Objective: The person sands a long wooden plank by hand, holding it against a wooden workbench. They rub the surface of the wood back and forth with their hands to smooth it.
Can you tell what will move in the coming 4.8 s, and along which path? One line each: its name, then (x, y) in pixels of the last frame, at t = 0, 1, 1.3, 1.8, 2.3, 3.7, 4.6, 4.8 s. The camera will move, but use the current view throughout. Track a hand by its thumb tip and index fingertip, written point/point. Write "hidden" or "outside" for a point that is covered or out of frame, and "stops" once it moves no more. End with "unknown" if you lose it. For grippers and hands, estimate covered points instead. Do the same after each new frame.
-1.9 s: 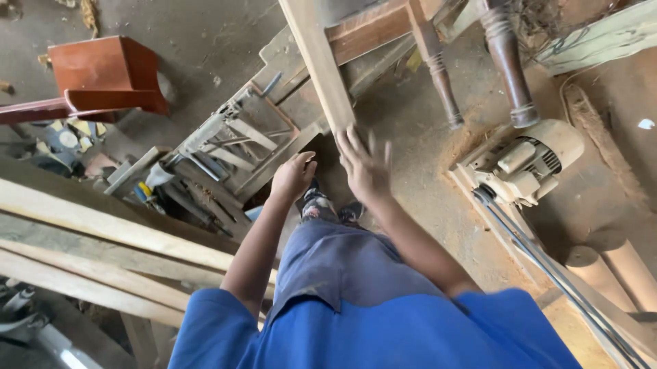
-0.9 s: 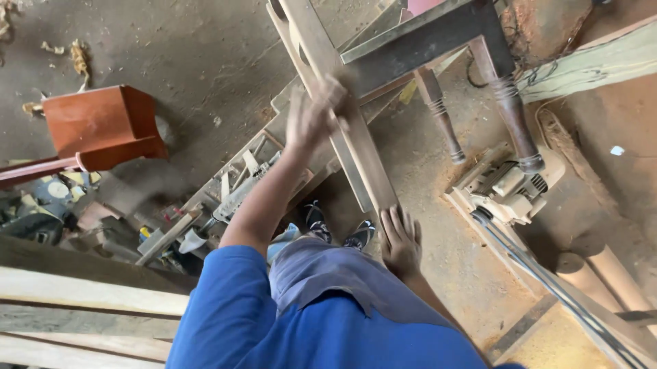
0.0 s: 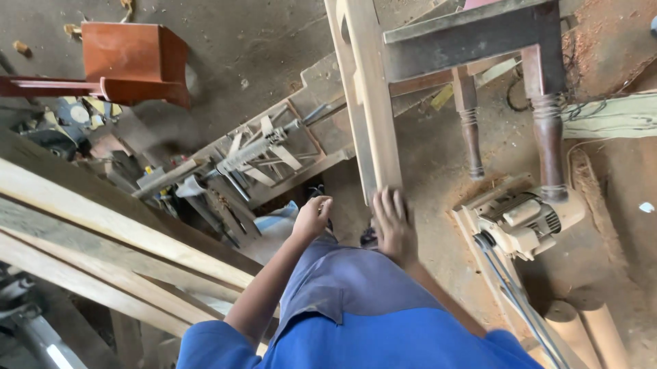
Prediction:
small piece of sandpaper: (389, 197) (403, 178) (390, 152) (389, 115) hidden (389, 216) (393, 254) (380, 222)
left hand: (332, 201)/(332, 198) (392, 221)/(386, 215) (366, 221)/(387, 215) (356, 234)/(387, 220) (355, 237)/(385, 217) (352, 248)/(384, 226) (347, 245)/(380, 226) (345, 242)/(380, 222)
right hand: (372, 219)/(373, 195) (390, 203)/(392, 180) (380, 177)/(378, 155) (383, 135)/(372, 114) (407, 225)/(395, 208) (393, 236)/(382, 220) (405, 271)/(390, 259) (391, 234)/(378, 223)

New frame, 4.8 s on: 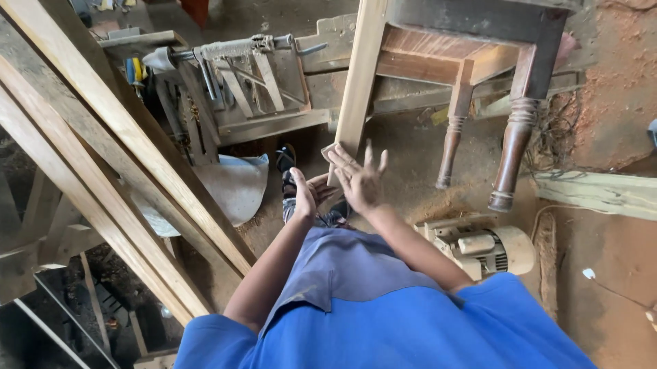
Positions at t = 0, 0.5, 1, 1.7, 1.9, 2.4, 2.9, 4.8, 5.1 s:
small piece of sandpaper: (332, 153) (330, 188) (342, 176) (355, 175) (348, 102) (354, 191) hidden hidden (367, 153)
left hand: (292, 169)/(335, 171) (290, 171)/(334, 172) (291, 168)/(335, 170) (312, 158)/(343, 162) (326, 157)/(341, 161) (331, 159)/(356, 165) (331, 166)/(333, 155) outside/(367, 5) outside/(371, 18)
right hand: (337, 170)/(329, 152) (338, 206)/(326, 191) (348, 194)/(337, 179) (362, 188)/(354, 177) (345, 123)/(341, 100) (354, 213)/(353, 193) (358, 103)/(363, 69) (377, 54)/(393, 53) (359, 161)/(367, 143)

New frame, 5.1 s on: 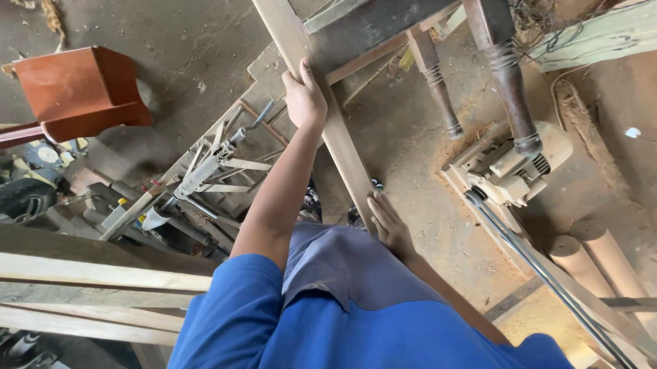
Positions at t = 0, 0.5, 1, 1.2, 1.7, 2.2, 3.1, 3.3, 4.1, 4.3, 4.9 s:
small piece of sandpaper: (376, 203) (370, 183) (375, 193) (377, 197) (336, 102) (338, 102) (341, 102) (369, 167) (374, 184) (340, 106) (372, 195)
left hand: (301, 61)/(302, 78) (298, 64)/(307, 82) (294, 66)/(307, 81) (293, 64)/(307, 82) (286, 68)/(299, 75) stops
right hand: (374, 213)/(371, 196) (370, 195)/(359, 177) (342, 141)/(329, 123) (374, 212)/(361, 197) (338, 127)/(326, 110) (362, 169)/(349, 154) (336, 127)/(331, 102) (359, 179)/(352, 158) (369, 199)/(360, 183) (341, 126)/(330, 108) (363, 209)/(356, 194)

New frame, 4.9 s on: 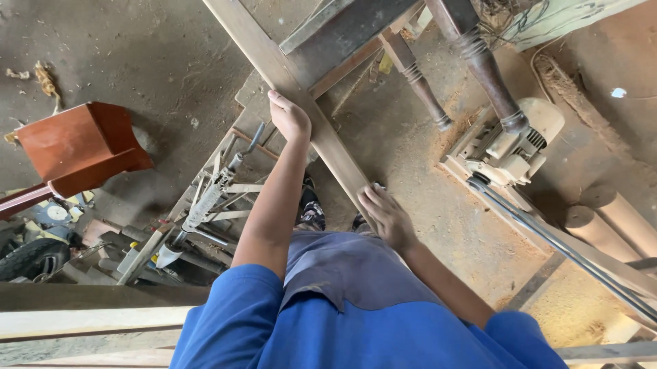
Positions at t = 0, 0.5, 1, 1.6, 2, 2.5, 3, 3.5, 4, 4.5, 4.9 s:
small piece of sandpaper: (372, 195) (353, 180) (361, 185) (369, 191) (375, 195) (383, 224) (384, 231) (323, 149) (355, 194) (357, 219) (365, 205)
left hand: (268, 89)/(279, 88) (274, 84)/(288, 92) (272, 82)/(278, 82) (362, 163)/(353, 139) (362, 247)/(364, 242) (326, 192)/(355, 181) (331, 217)/(372, 213) (325, 229)/(366, 215) (327, 234)/(363, 214) (326, 232)/(367, 215) (323, 225)/(366, 212)
right hand: (366, 210)/(356, 196) (348, 194)/(338, 180) (320, 154)/(307, 137) (448, 175)/(438, 160) (370, 215)/(361, 198) (382, 242)/(371, 228) (380, 249)/(371, 231) (329, 174)/(316, 153) (361, 220)/(350, 204) (361, 241)/(350, 225) (366, 229)/(356, 212)

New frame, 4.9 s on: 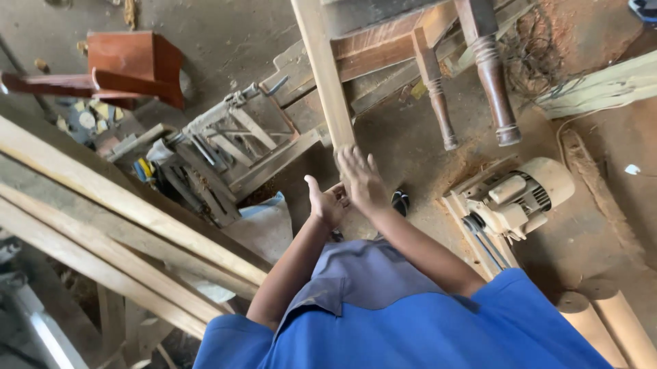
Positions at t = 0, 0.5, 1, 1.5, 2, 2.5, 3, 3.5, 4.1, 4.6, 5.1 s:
small piece of sandpaper: (347, 155) (345, 186) (340, 123) (362, 162) (329, 50) (347, 111) (338, 78) (329, 47) (342, 83) (351, 120) (338, 82)
left hand: (305, 174)/(349, 180) (303, 174)/(349, 178) (311, 168)/(350, 177) (318, 115)/(324, 119) (320, 108)/(330, 122) stops
right hand: (341, 179)/(337, 158) (340, 200)/(334, 182) (334, 143)/(329, 126) (356, 177)/(353, 156) (326, 70)/(320, 43) (339, 127)/(337, 104) (333, 93)/(326, 71) (328, 70)/(320, 50) (337, 98)/(329, 78) (348, 138)/(340, 120) (333, 101)/(326, 82)

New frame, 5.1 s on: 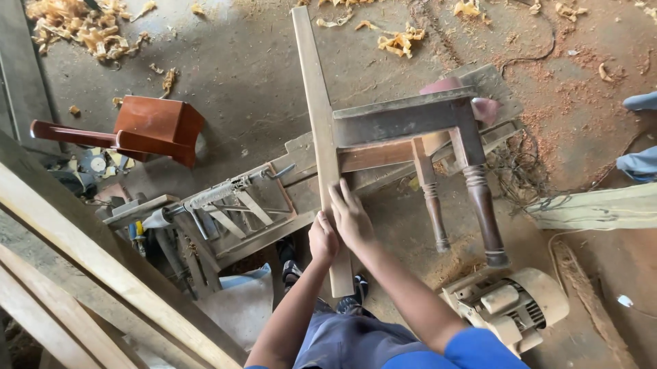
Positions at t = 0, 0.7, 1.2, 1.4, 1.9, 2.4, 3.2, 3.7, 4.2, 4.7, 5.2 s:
small piece of sandpaper: (340, 189) (345, 211) (338, 161) (348, 220) (342, 180) (353, 266) (341, 221) (334, 127) (426, 110) (460, 98) (377, 114)
left hand: (319, 211)/(331, 220) (319, 210)/(331, 220) (319, 209)/(331, 219) (319, 209)/(330, 220) (317, 209)/(331, 220) (315, 212)/(330, 221) (316, 209)/(327, 221) (319, 198)/(323, 207) (322, 166)/(327, 184) stops
right hand: (333, 204)/(329, 187) (339, 231)/(334, 210) (332, 179)/(328, 161) (340, 240)/(335, 220) (334, 193)/(332, 175) (352, 283)/(345, 265) (337, 235)/(328, 216) (323, 145)/(319, 131) (411, 128)/(416, 110) (444, 116)/(438, 104) (377, 130)/(365, 125)

